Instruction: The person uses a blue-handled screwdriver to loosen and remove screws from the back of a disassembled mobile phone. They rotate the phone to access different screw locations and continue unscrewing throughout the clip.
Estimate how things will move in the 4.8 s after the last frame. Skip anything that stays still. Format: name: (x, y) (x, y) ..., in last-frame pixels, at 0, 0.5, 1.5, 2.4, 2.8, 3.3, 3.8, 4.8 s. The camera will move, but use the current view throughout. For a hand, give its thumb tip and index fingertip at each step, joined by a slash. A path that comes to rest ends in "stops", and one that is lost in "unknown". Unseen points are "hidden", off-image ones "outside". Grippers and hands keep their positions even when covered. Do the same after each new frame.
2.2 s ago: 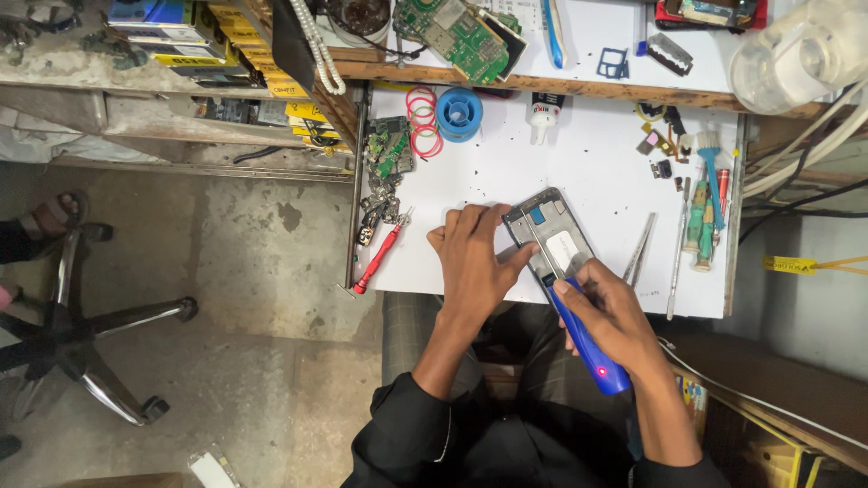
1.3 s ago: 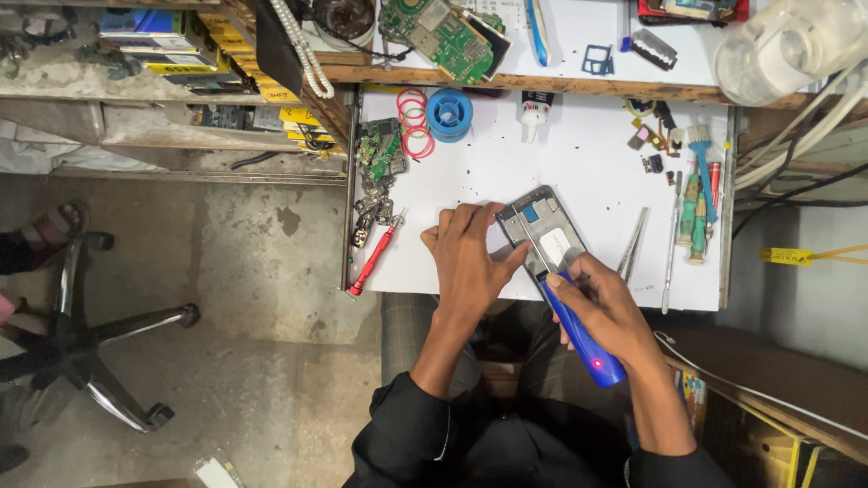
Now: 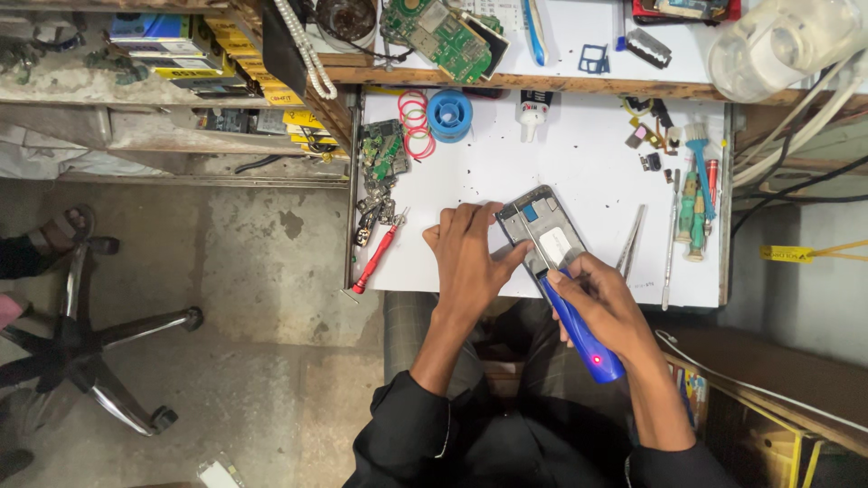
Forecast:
blue-handled electric screwdriver: (576, 321) (578, 321) (572, 314) (581, 371) (582, 372) (572, 362) (583, 368) (563, 342)
disassembled phone frame: (547, 241) (545, 241) (548, 242) (576, 226) stops
left hand: (529, 250)/(500, 208) (527, 250)/(500, 209) (534, 247)/(499, 209) (533, 281)/(516, 195) (528, 279)/(514, 199) (530, 278)/(515, 203) (529, 276)/(515, 204) (525, 271)/(514, 202)
right hand: (552, 276)/(561, 292) (550, 277)/(560, 293) (561, 265)/(570, 287) (555, 327)/(552, 328) (553, 329)/(553, 331) (537, 309)/(547, 316) (542, 313)/(562, 341) (529, 286)/(549, 299)

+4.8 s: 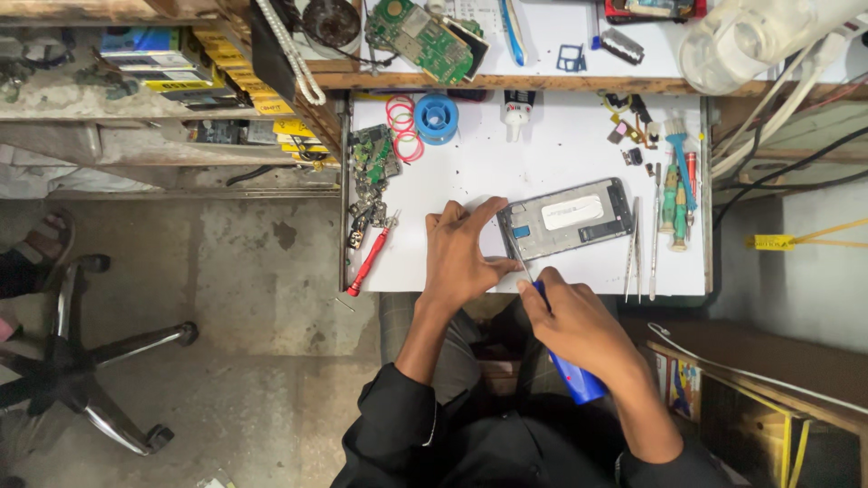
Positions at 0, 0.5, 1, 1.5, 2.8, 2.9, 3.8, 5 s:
blue-handled electric screwdriver: (557, 338) (558, 343) (564, 350) (598, 314) (594, 311) (595, 312) (572, 333) (545, 348)
disassembled phone frame: (566, 218) (563, 217) (563, 218) (564, 242) (545, 255) (545, 255) (566, 245) (571, 231)
left hand: (518, 269)/(504, 202) (519, 269)/(505, 202) (518, 271)/(502, 202) (501, 266)/(522, 196) (491, 264)/(527, 198) (491, 264)/(527, 197) (505, 273)/(520, 199) (520, 271)/(517, 200)
right hand: (522, 284)/(542, 296) (523, 292)/(543, 299) (526, 301)/(546, 308) (551, 285)/(577, 292) (559, 273)/(563, 294) (555, 277)/(565, 300) (545, 288)/(549, 287) (521, 302)/(537, 304)

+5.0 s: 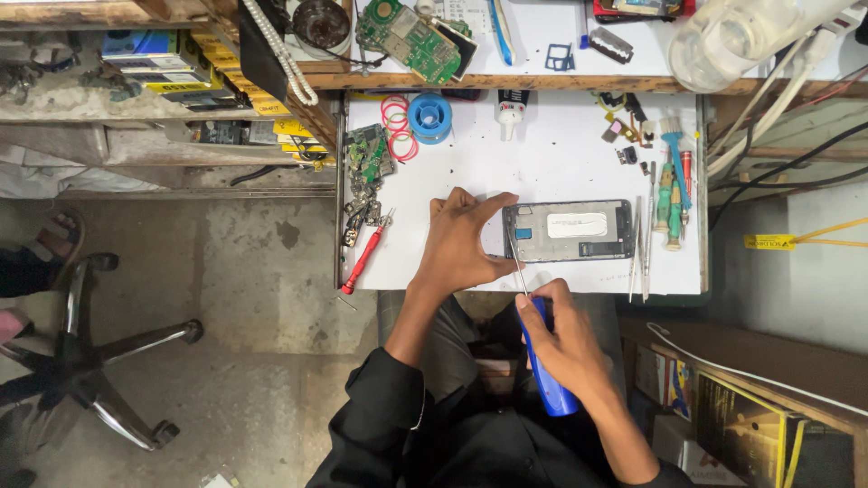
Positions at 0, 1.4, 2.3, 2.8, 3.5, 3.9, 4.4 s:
blue-handled electric screwdriver: (542, 347) (537, 349) (534, 344) (535, 333) (562, 328) (576, 321) (594, 319)
left hand: (518, 270)/(514, 200) (519, 273)/(511, 202) (516, 271)/(512, 200) (512, 268)/(502, 192) (513, 271)/(504, 195) (511, 270)/(503, 181) (513, 272)/(507, 184)
right hand: (518, 301)/(535, 304) (514, 297)/(531, 303) (513, 290)/(525, 301) (518, 271)/(523, 289) (542, 276)/(551, 288) (551, 279)/(556, 282) (557, 289)/(557, 286)

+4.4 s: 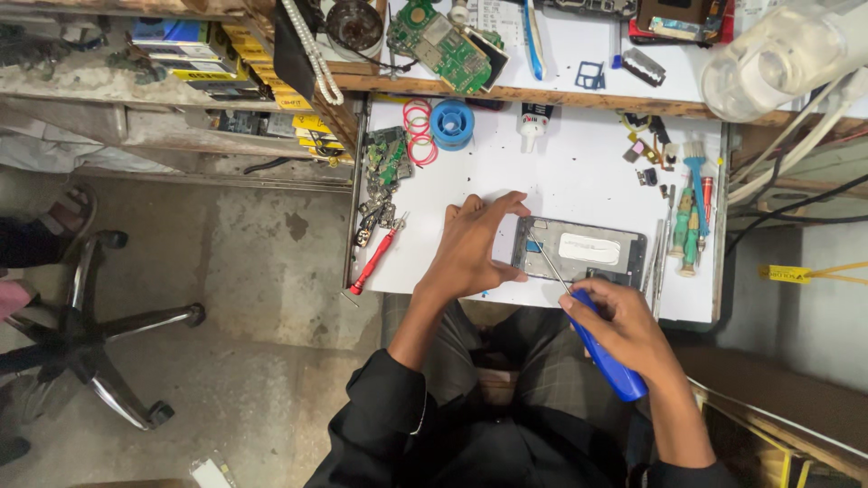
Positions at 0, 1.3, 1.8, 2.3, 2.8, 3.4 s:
blue-handled electric screwdriver: (598, 338) (616, 314) (612, 315) stops
disassembled phone frame: (579, 253) (560, 258) stops
left hand: (521, 283)/(522, 195) (502, 271)/(518, 194) stops
right hand: (564, 304)/(564, 300) (578, 280)/(585, 305) (576, 278)/(585, 305) (572, 280)/(584, 307) stops

